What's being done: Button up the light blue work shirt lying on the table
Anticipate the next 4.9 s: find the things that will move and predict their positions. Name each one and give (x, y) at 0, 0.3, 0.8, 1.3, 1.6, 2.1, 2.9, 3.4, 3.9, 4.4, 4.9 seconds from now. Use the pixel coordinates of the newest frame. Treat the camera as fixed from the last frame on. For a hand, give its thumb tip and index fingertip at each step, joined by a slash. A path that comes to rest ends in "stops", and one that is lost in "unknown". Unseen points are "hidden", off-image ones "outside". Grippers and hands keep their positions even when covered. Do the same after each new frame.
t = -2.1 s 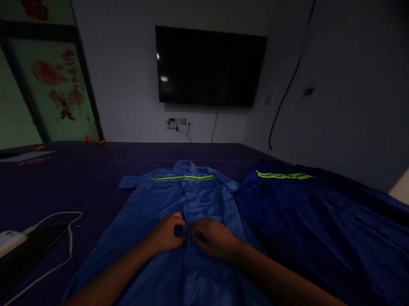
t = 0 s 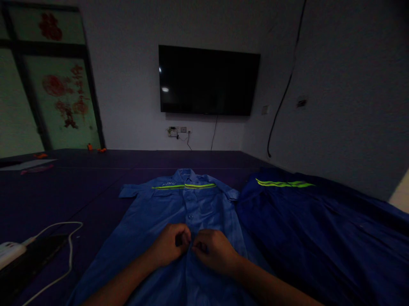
left hand: (186, 247)/(190, 246) (187, 248)/(190, 245) (188, 244)/(191, 245) (187, 244)/(191, 242) (188, 245)/(191, 245) (187, 254)/(193, 246) (187, 249)/(188, 251) (185, 254)/(189, 251) (184, 252)/(184, 253) stops

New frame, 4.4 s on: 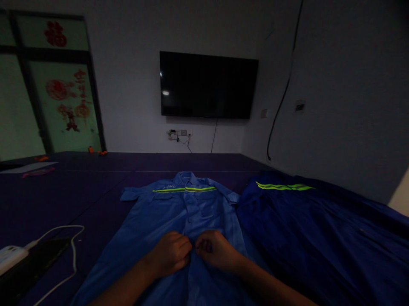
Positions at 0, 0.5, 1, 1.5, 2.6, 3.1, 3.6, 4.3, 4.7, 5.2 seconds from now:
light blue work shirt: (189, 223) (189, 222) (189, 223) (190, 223) (190, 224) (190, 226) (190, 225) (186, 237) (187, 240) (187, 242)
right hand: (199, 253)/(196, 253) (201, 250)/(196, 252) (198, 253)/(197, 253) (198, 253)/(196, 253) (196, 252)/(196, 253) (196, 250)/(200, 253) (198, 250)/(206, 253) outside outside outside

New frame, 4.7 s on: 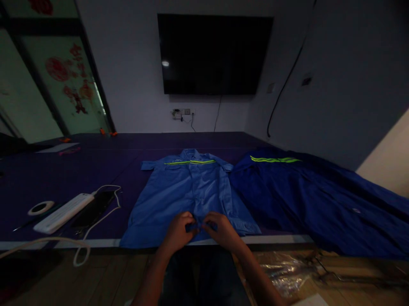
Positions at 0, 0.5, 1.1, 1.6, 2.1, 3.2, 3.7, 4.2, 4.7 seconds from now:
left hand: (197, 232)/(198, 229) (200, 230)/(200, 227) (201, 230)/(199, 230) (194, 228)/(199, 226) (193, 228)/(199, 225) (195, 225)/(197, 220) (195, 227)/(196, 220) (197, 230)/(199, 222) (201, 230)/(199, 228)

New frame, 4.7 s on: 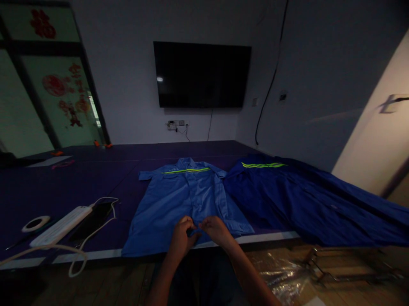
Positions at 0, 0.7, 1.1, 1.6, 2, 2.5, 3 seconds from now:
left hand: (200, 234)/(198, 232) (199, 239)/(203, 241) (201, 240)/(201, 241) (173, 171)/(168, 168) (166, 164)/(160, 159) (164, 171)/(160, 167) (160, 165)/(161, 163)

